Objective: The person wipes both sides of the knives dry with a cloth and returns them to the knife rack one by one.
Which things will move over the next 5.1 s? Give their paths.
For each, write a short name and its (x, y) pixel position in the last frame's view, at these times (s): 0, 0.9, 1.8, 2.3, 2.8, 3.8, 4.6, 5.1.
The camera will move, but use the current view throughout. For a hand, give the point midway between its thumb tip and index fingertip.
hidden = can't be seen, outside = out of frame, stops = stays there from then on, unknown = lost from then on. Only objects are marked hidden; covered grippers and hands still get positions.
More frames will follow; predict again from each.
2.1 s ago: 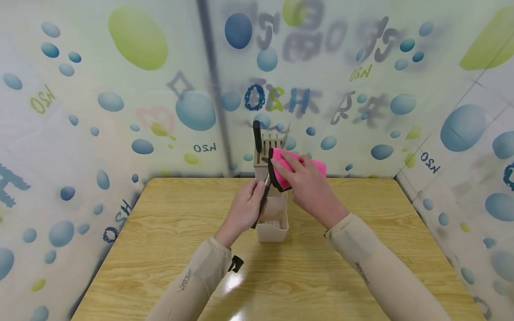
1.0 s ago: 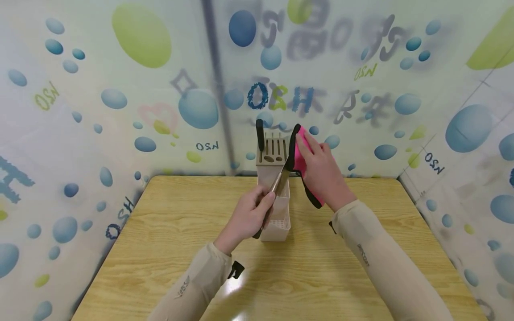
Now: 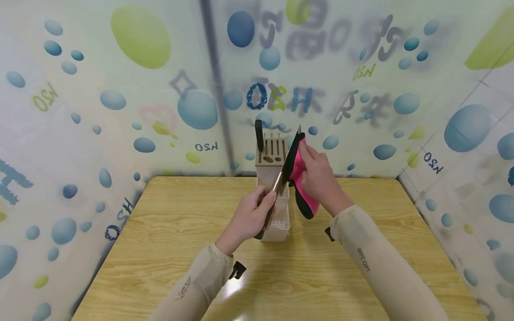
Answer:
steel cleaver with black handle: (281, 180) (276, 174) (279, 180) (279, 172) (283, 173) (281, 182) (280, 196) (279, 185)
pink cloth with black trim: (300, 175) (289, 189) (296, 175) (306, 160) (318, 143) (304, 160) (295, 172) (303, 164)
left hand: (272, 198) (269, 193) (273, 203) (269, 204) (270, 208) stops
right hand: (298, 154) (286, 170) (295, 159) (307, 147) (321, 133) (290, 166) (270, 185) (280, 171)

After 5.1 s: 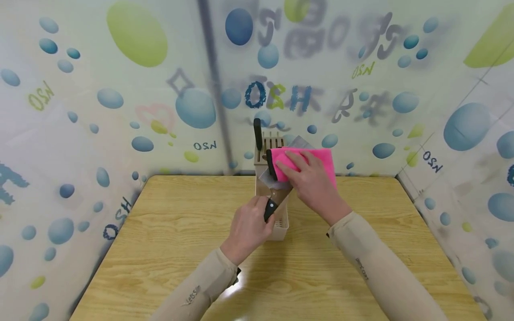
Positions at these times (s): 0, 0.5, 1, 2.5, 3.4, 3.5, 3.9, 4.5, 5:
steel cleaver with black handle: (277, 185) (280, 179) (282, 176) (275, 160) (271, 160) (271, 159) (271, 163) (275, 166) (279, 168)
pink cloth with black trim: (302, 163) (311, 153) (316, 151) (298, 178) (293, 186) (293, 184) (298, 175) (304, 169) (313, 162)
left hand: (266, 210) (266, 210) (266, 211) (264, 205) (261, 201) (262, 200) (264, 201) (266, 205) (267, 208)
right hand: (278, 170) (289, 158) (297, 154) (279, 182) (272, 193) (274, 190) (283, 177) (294, 163) (306, 148)

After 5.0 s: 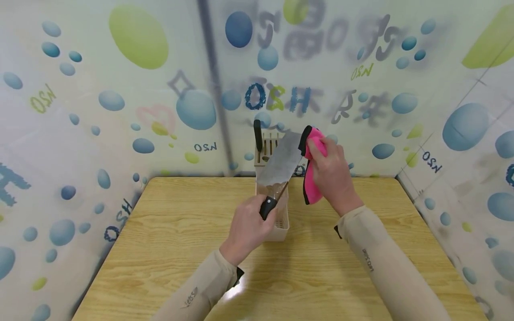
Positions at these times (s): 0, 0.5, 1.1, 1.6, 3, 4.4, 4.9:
pink cloth with black trim: (313, 162) (301, 168) (290, 177) (289, 180) (299, 162) (328, 195) (330, 210)
left hand: (268, 209) (267, 208) (268, 201) (268, 200) (268, 207) (265, 198) (260, 191)
right hand: (306, 148) (299, 146) (281, 160) (278, 165) (290, 141) (316, 175) (317, 191)

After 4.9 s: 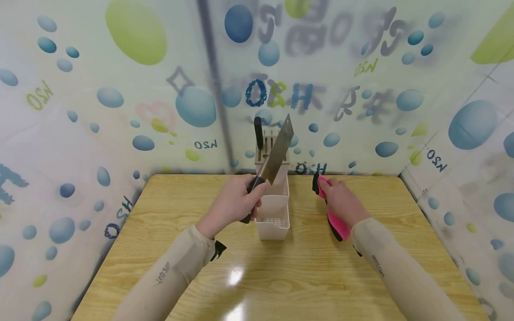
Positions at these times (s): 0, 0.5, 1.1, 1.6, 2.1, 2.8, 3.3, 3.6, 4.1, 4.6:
steel cleaver with black handle: (274, 161) (269, 158) (269, 157) (271, 153) (273, 152) (277, 151) (276, 151) (277, 148) (279, 144) (279, 142)
left hand: (260, 191) (253, 188) (246, 179) (247, 162) (256, 159) (264, 151) (258, 157) (254, 150) (261, 143) (268, 134)
right hand: (319, 190) (317, 196) (316, 200) (305, 191) (287, 189) (278, 193) stops

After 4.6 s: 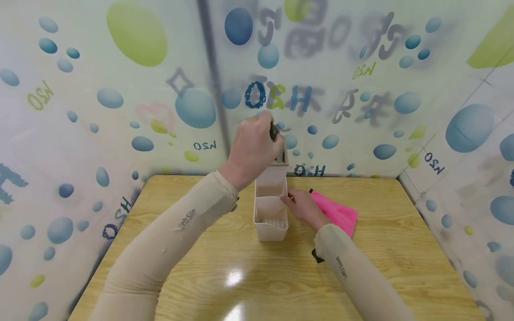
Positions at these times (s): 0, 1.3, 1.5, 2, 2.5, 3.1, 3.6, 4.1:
steel cleaver with black handle: (278, 144) (277, 134) (278, 134) (280, 133) (281, 134) (282, 134) (284, 136) (284, 138)
left hand: (267, 135) (277, 116) (278, 115) (281, 114) (283, 114) (284, 117) (286, 121) (286, 126)

